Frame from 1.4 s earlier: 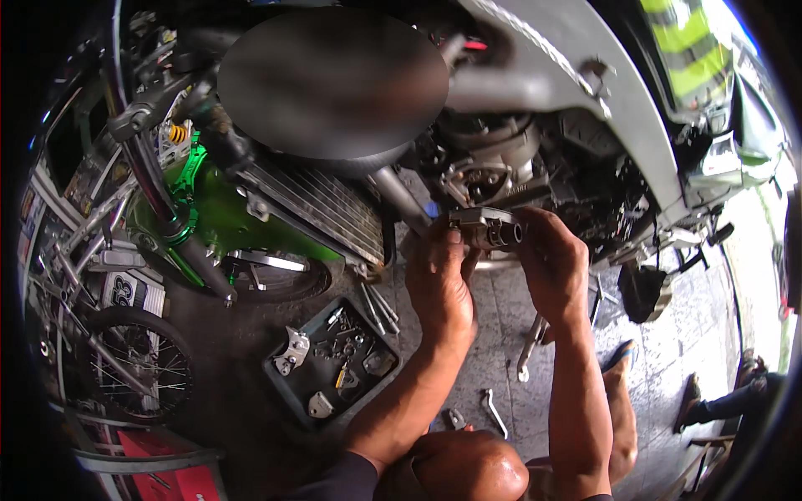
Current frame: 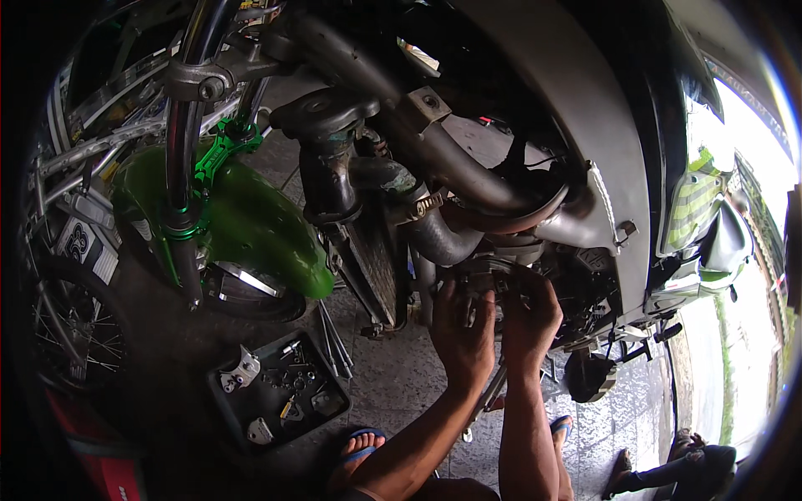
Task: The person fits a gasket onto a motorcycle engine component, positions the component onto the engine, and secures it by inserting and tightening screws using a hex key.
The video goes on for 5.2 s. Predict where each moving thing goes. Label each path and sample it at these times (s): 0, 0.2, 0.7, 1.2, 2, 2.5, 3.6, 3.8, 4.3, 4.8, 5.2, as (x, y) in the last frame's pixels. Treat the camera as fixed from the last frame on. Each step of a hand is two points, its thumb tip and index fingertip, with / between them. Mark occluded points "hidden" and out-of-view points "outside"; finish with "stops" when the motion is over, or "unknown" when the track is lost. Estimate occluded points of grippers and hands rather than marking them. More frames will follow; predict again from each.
silver metal engine cover with pipe spigot: (482, 277) (484, 279) (488, 278) (487, 270) (485, 274) (482, 270) (493, 267) stops
left hand: (491, 296)/(461, 272) (491, 300)/(464, 275) (474, 297)/(456, 275) (478, 299)/(468, 282) (477, 295)/(470, 279) (483, 300)/(467, 279) (489, 294)/(483, 277) (471, 287)/(482, 274) (500, 288)/(486, 278) (411, 395)/(409, 392) (307, 367)/(305, 364)
right hand: (509, 289)/(518, 270) (513, 289)/(521, 265) (479, 291)/(498, 276) (463, 285)/(477, 269) (467, 286)/(481, 275) (468, 287)/(483, 266) (486, 283)/(505, 258) (481, 269)/(498, 251) (514, 276)/(518, 278) (512, 273)/(509, 279) (502, 280)/(508, 284)

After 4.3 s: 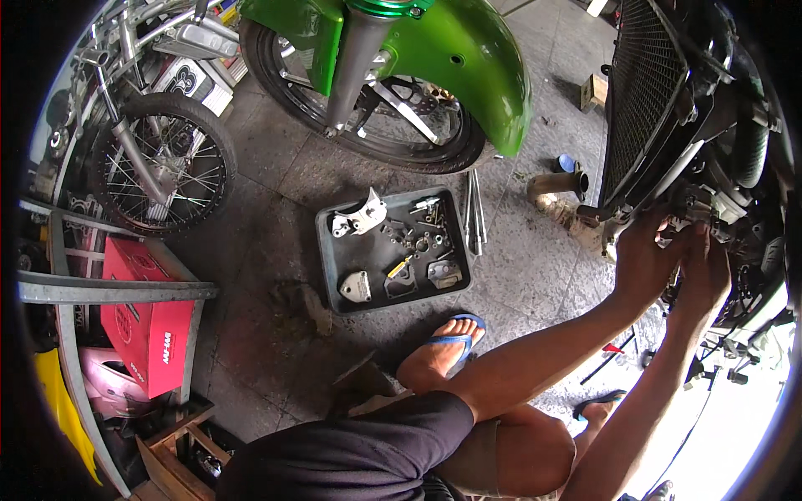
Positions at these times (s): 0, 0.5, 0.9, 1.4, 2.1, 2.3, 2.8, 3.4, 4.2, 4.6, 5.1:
silver metal engine cover with pipe spigot: (689, 207) (693, 198) (693, 202) (688, 202) (691, 208) (690, 207) (689, 202) (689, 199) (689, 208) (688, 218) (691, 223)
small steel screw: hidden hidden hidden hidden hidden hidden hidden (657, 228) (673, 228) stops
left hand: (686, 229)/(675, 211) (540, 298)/(539, 294) (430, 229)/(429, 226) (438, 232)/(436, 228) (433, 224)/(432, 217) (433, 226)/(431, 217) (436, 232)/(438, 228) (655, 234)/(653, 235) (672, 227)/(672, 220) (679, 234)/(677, 215) (682, 237)/(678, 224)
right hand: (705, 224)/(698, 228) (706, 221)/(694, 225) (694, 221)/(689, 229) (692, 217)/(686, 224) (697, 228)/(693, 251) (696, 218)/(689, 225) (697, 214)/(688, 222) (695, 218)/(689, 220) (705, 220)/(698, 219) (712, 217)/(703, 223) (713, 219)/(707, 225)

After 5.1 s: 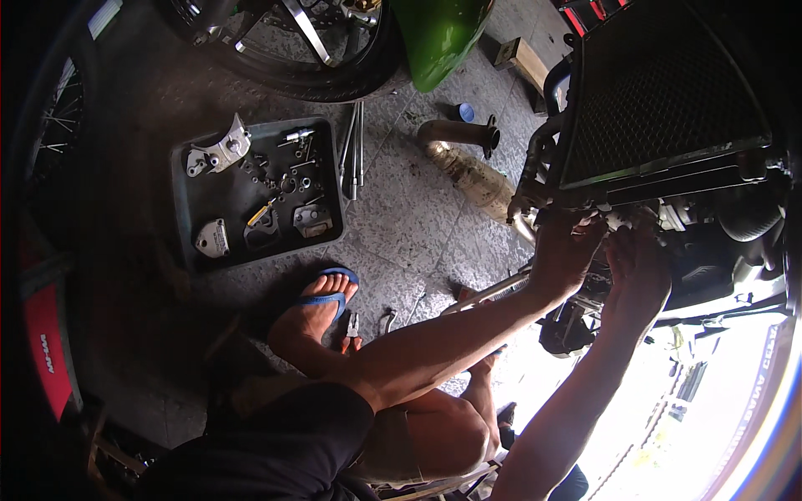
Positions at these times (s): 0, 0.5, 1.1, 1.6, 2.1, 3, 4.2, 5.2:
left hand: (607, 228)/(601, 213) (605, 223)/(603, 218) (597, 238)/(596, 232) (630, 239)/(626, 218) (627, 240)/(614, 213) (629, 224)/(595, 201) (629, 221)/(601, 207) (292, 145)/(288, 142)
right hand: (650, 225)/(635, 225) (650, 227)/(638, 223) (583, 241)/(592, 232) (584, 239)/(595, 229) (581, 232)/(590, 222) (598, 230)/(596, 223) (597, 219)/(594, 213) (513, 302)/(499, 298)

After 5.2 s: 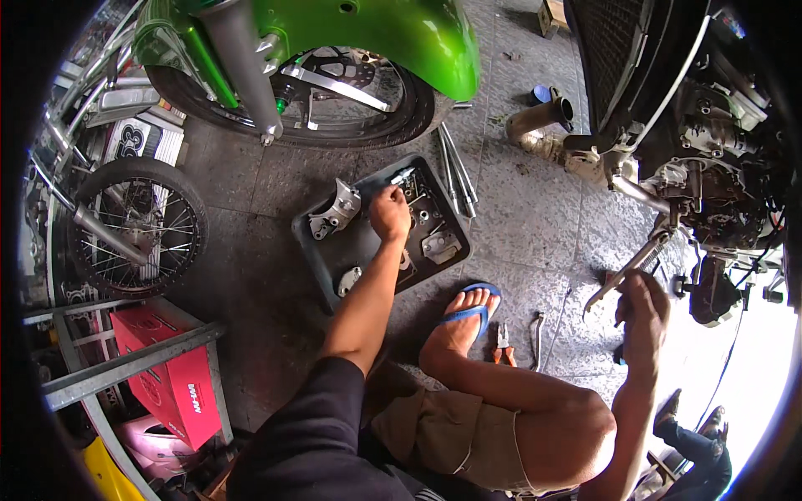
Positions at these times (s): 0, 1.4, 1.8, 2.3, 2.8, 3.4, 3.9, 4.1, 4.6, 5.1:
silver metal engine cover with pipe spigot: (704, 130) (704, 130) (697, 102) (696, 113) (704, 101) hidden hidden hidden hidden hidden
small steel screw: hidden (663, 190) (706, 126) hidden hidden hidden hidden hidden hidden hidden
left hand: (400, 188)/(396, 187) (657, 166)/(653, 177) (674, 102)/(662, 102) (678, 109)/(666, 119) (689, 98)/(672, 95) (557, 438)/(530, 450) outside outside outside outside
right hand: (638, 276)/(626, 275) (674, 215)/(678, 204) (705, 147)/(705, 138) (708, 147)/(711, 152) (729, 131)/(699, 133) (705, 122)/(696, 116) (720, 126)/(710, 120) (733, 132)/(725, 125) (723, 123)/(721, 127) (718, 126)/(710, 125)

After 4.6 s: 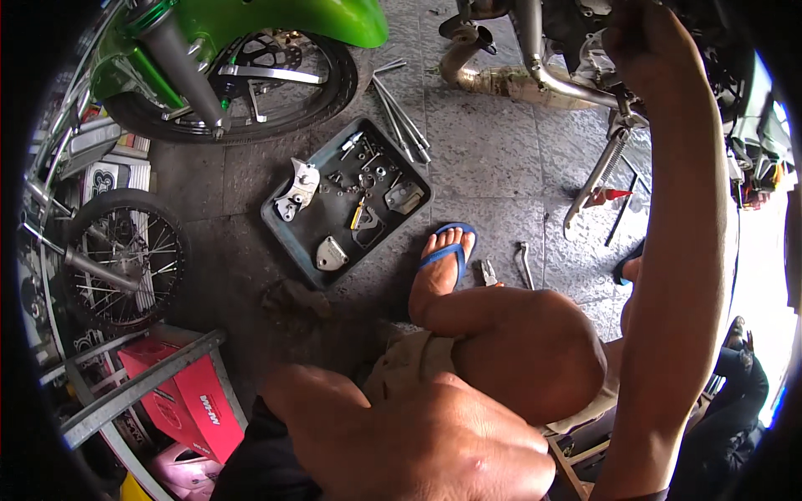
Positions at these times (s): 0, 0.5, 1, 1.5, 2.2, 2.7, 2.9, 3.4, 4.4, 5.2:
left hand: outside outside outside/(545, 491) (550, 496)/(548, 481) (561, 491)/(554, 471) (575, 461)/(561, 450) (583, 464)/(562, 451) (575, 456)/(562, 442) (612, 408)/(600, 407) (377, 155)/(374, 153)
right hand: outside outside outside (645, 8)/(634, 1) (652, 19)/(652, 21) (649, 12)/(651, 10) (644, 12)/(653, 11) (631, 12)/(637, 15) (686, 299)/(672, 254) (636, 288)/(631, 281)

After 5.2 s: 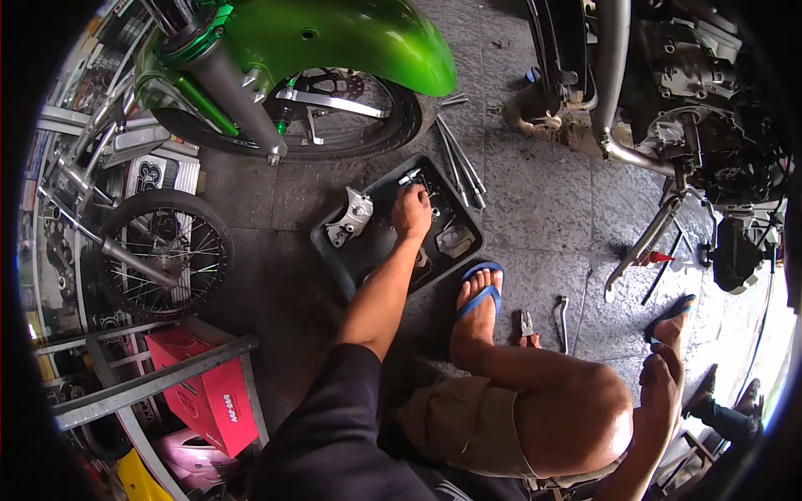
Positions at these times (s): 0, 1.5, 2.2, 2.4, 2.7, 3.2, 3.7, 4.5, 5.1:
left hand: (425, 192)/(423, 189) (443, 214)/(436, 210) (432, 185)/(424, 182) (433, 182)/(429, 181) (467, 225)/(466, 224) (449, 260)/(448, 260) (394, 221)/(389, 219) (410, 241)/(404, 237) (398, 208)/(404, 216)
right hand: (659, 357)/(656, 348) (638, 354)/(636, 345) (628, 354)/(628, 346) (628, 353)/(629, 344) (602, 329)/(596, 326) (559, 292)/(555, 304) (564, 307)/(559, 311) (566, 308)/(562, 312) (502, 297)/(498, 273)

